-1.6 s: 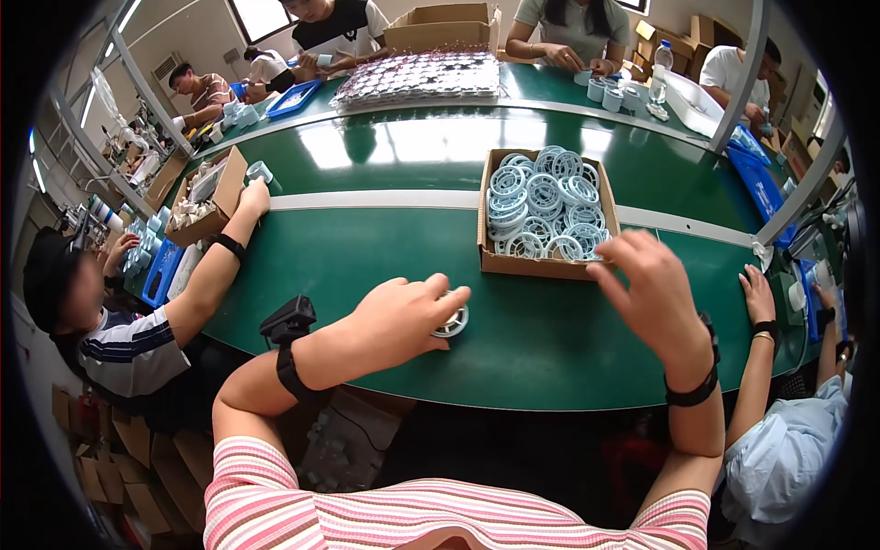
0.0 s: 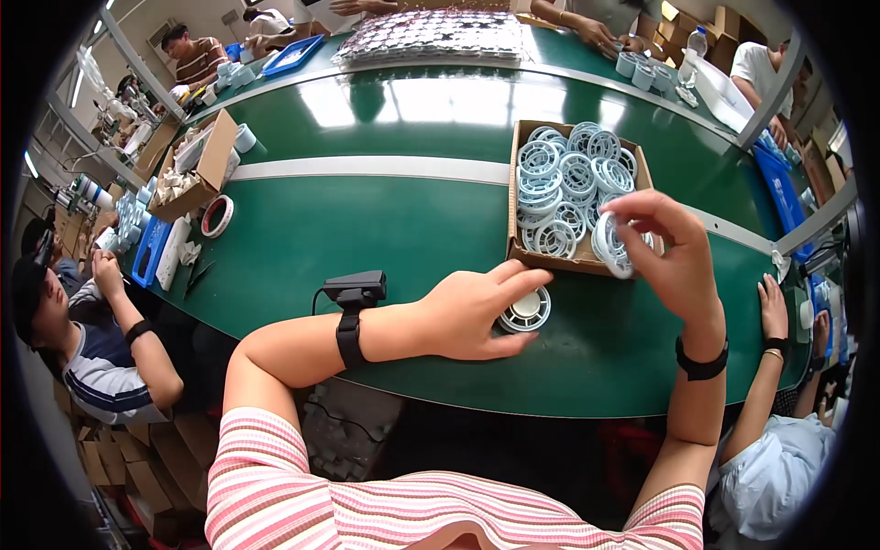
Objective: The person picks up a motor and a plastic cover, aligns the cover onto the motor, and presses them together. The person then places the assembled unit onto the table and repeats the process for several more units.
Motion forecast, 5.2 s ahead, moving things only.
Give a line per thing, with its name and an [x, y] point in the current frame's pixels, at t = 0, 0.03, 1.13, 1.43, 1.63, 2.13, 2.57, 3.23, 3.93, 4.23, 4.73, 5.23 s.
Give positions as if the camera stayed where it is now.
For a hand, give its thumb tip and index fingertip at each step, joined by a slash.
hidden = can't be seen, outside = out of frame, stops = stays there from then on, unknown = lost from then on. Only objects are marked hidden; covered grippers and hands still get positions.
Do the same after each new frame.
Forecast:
light blue motor with wires: [524, 308] [521, 305] [523, 320] [533, 331] [535, 328] [543, 335] [542, 332] [551, 344] [742, 269] stops
light blue plastic ring cover: [613, 245] [609, 268] [575, 342] [587, 342] [566, 327] [553, 339] [552, 334] [555, 349] [749, 265] stops
left hand: [525, 342]/[544, 278] [523, 338]/[541, 274] [515, 346]/[539, 292] [516, 360]/[547, 307] [517, 357]/[550, 302] [519, 361]/[556, 307] [524, 346]/[553, 302] [540, 329]/[558, 305] [503, 319]/[512, 319] [496, 316]/[503, 311] [485, 334]/[495, 328] [490, 322]/[499, 318]
right hand: [632, 209]/[623, 192] [622, 235]/[612, 219] [566, 363]/[561, 323] [571, 363]/[593, 290] [549, 352]/[583, 262] [537, 362]/[554, 276] [535, 359]/[547, 288] [545, 360]/[552, 292] [644, 297]/[651, 273] [670, 172]/[680, 170] [601, 67]/[626, 59] [615, 81]/[636, 77]

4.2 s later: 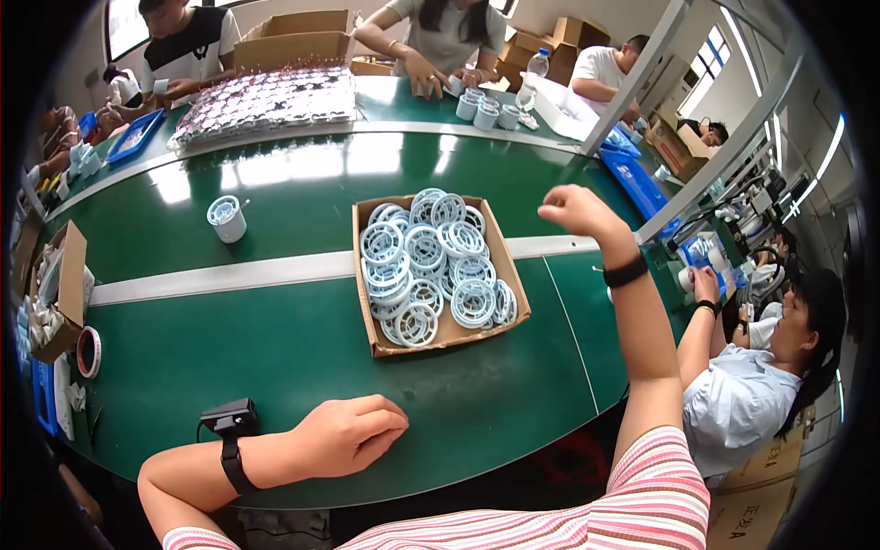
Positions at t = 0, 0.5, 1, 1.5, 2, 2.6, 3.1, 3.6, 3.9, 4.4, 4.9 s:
light blue motor with wires: hidden hidden hidden [516, 175] [303, 371] [286, 397] stops
light blue motor with wires: hidden hidden hidden hidden [323, 431] [294, 444] stops
left hand: [397, 432]/[403, 426] [393, 449]/[400, 441] [394, 440]/[401, 433] [377, 410]/[384, 408] [262, 274]/[271, 277] [284, 321]/[301, 331] [325, 348]/[331, 377] [279, 285]/[306, 317] [261, 299]/[280, 326] [265, 312]/[281, 345] [293, 319]/[307, 346]
right hand: [538, 216]/[547, 209] [451, 113]/[476, 98] [466, 126]/[488, 116] [501, 201]/[510, 160] [336, 446]/[306, 412] [343, 461]/[312, 422] [486, 368]/[485, 344] [530, 150]/[539, 144] [498, 131]/[512, 110] [472, 107]/[473, 81] [501, 102]/[501, 93]

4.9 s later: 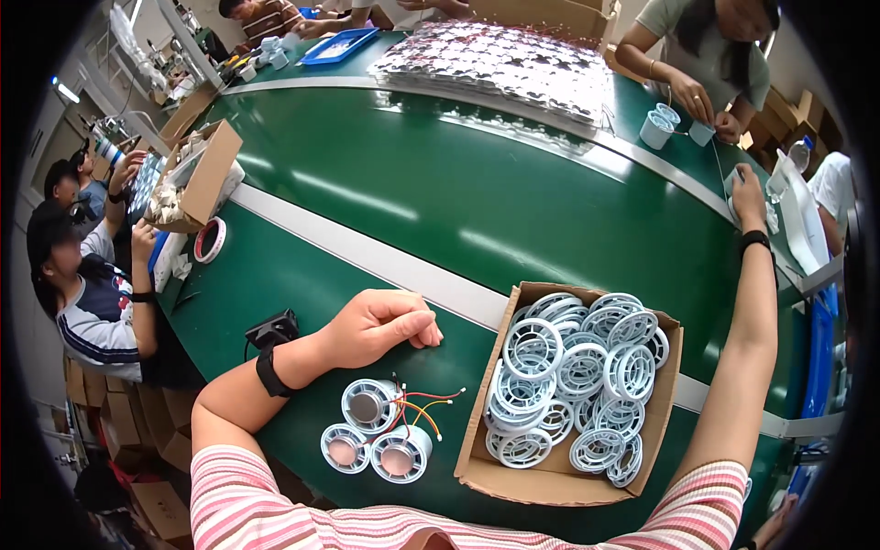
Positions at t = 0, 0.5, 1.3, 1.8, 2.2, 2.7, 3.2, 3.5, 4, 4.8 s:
light blue motor with wires: hidden [796, 249] [415, 372] stops
light blue motor with wires: hidden [796, 308] [385, 472] [418, 509] [449, 487] [455, 474] [460, 472] [458, 473] [461, 491] [461, 513]
light blue plastic ring cover: hidden hidden hidden hidden [598, 405] [564, 488] [537, 461] [520, 473] [528, 507] [462, 517]
left hand: [425, 315]/[424, 344] [440, 308]/[447, 333] [429, 262]/[439, 291] [405, 462]/[411, 450] [440, 496]/[477, 470] [447, 497]/[484, 454] [449, 494]/[485, 449] [447, 492]/[482, 449] [442, 510]/[484, 466] [444, 524]/[496, 492]
right hand: [735, 175]/[738, 165] [816, 271]/[817, 240] [413, 449]/[382, 418] [533, 496]/[546, 485] [610, 403]/[616, 392] [588, 496]/[577, 490] [536, 505]/[549, 482] [517, 497]/[521, 476] [507, 523]/[530, 496] [452, 536]/[476, 502]

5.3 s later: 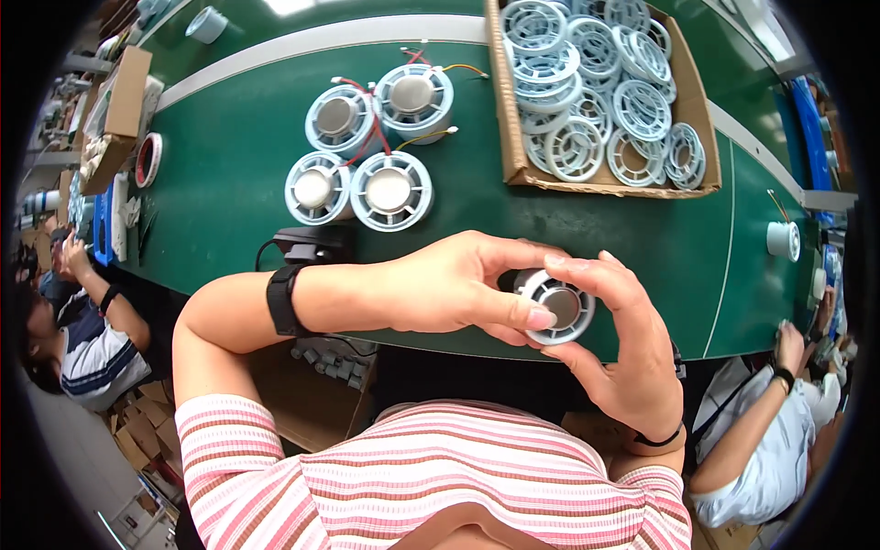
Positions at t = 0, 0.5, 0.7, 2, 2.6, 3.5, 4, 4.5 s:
light blue motor with wires: [390, 191] [390, 191] [390, 191] [447, 214] [540, 268] [554, 284] [559, 281] [572, 293]
light blue motor with wires: [553, 304] [596, 321] [701, 269] [747, 236] stops
light blue plastic ring cover: [558, 307] [605, 324] [714, 271] [761, 236] [761, 236] [761, 236] [761, 236] hidden
light blue plastic ring cover: hidden hidden hidden [599, 146] [602, 257] [558, 285] [556, 291] [580, 292]
left hand: [551, 314]/[569, 264] [578, 347]/[594, 262] [572, 345]/[591, 263] [409, 224]/[466, 171] [521, 306]/[550, 220] [540, 319]/[571, 242] [545, 289]/[566, 240] [551, 319]/[569, 249]
right hand: [550, 350]/[569, 272] [608, 345]/[610, 293] [700, 294]/[714, 243] [620, 132]/[624, 113] [628, 283]/[640, 241] [531, 316]/[577, 246] [525, 324]/[579, 249] [566, 316]/[577, 251]

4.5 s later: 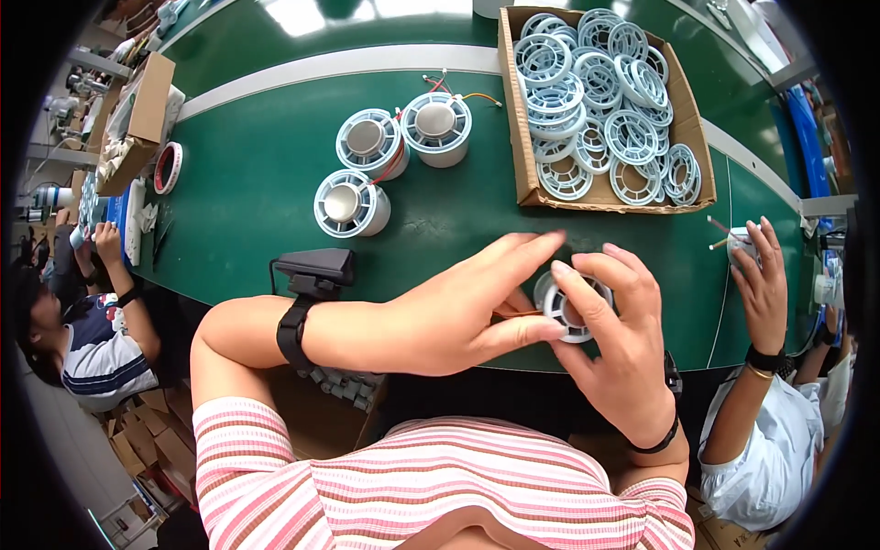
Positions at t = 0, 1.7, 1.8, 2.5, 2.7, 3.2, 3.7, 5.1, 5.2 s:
light blue motor with wires: [351, 205] [543, 279] [545, 284] [551, 303] [551, 302] [555, 303] [691, 266] [752, 265] [752, 265]
light blue motor with wires: [569, 301] [751, 255] [751, 255] [751, 255] hidden hidden hidden hidden hidden
light blue motor with wires: [436, 128] [436, 128] [436, 128] [436, 128] [436, 128] [436, 128] [436, 128] [529, 290] [531, 291]
light blue plastic ring cover: [577, 304] [760, 253] [760, 253] hidden hidden hidden hidden hidden hidden
light blue plastic ring cover: hidden [624, 286] [624, 286] [557, 305] [555, 306] [557, 307] [706, 268] hidden hidden
left hand: [551, 327]/[564, 262] [519, 320]/[552, 246] [523, 322]/[556, 249] [531, 336]/[574, 271] [526, 343]/[563, 281] [546, 314]/[561, 274] [500, 230]/[535, 174] [504, 319]/[534, 251] [507, 328]/[539, 254]
right hand: [565, 326]/[572, 262] [604, 314]/[624, 268] [605, 314]/[625, 267] [556, 342]/[571, 255] [556, 342]/[569, 267] [552, 342]/[555, 274] [689, 283]/[708, 243] [615, 308]/[620, 283] [597, 304]/[601, 269]

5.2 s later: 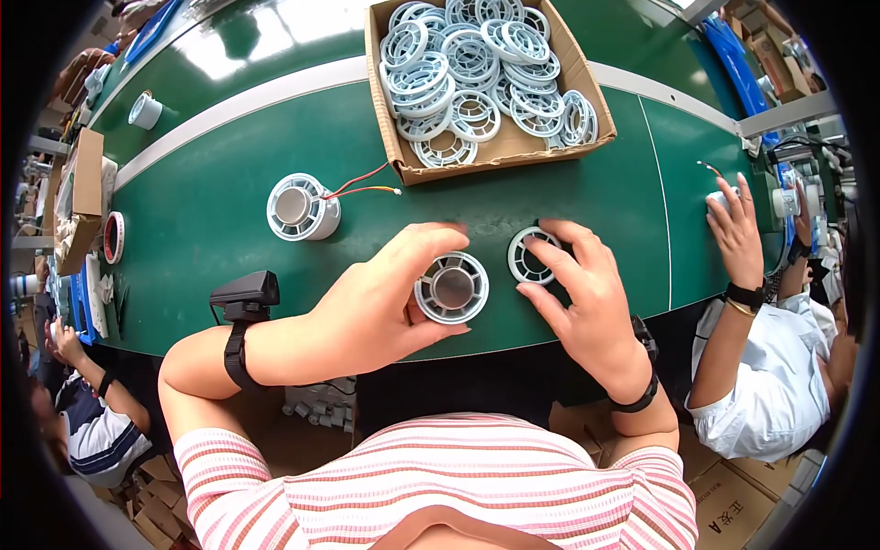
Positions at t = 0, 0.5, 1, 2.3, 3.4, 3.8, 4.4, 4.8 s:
light blue motor with wires: [303, 208] [303, 208] [303, 208] [338, 200] [437, 275] [461, 288] [464, 288] [463, 297]
light blue motor with wires: [451, 287] [466, 293] [469, 298] hidden hidden hidden hidden hidden
light blue plastic ring cover: [535, 256] [473, 295] [482, 298] hidden hidden hidden hidden hidden
light blue plastic ring cover: hidden hidden hidden hidden [534, 266] [531, 271] [501, 296] [473, 297]
left hand: [447, 327]/[460, 246] [463, 327]/[490, 252] [466, 332]/[497, 259] [336, 256]/[358, 198] [437, 315]/[454, 217] [445, 335]/[482, 252] [453, 330]/[489, 251] [452, 331]/[496, 255]
right hand: [540, 281]/[532, 245] [477, 333]/[495, 234] [486, 337]/[489, 247] [633, 127]/[627, 107] [557, 267]/[546, 227] [529, 301]/[530, 246] [506, 326]/[532, 226] [475, 335]/[482, 242]

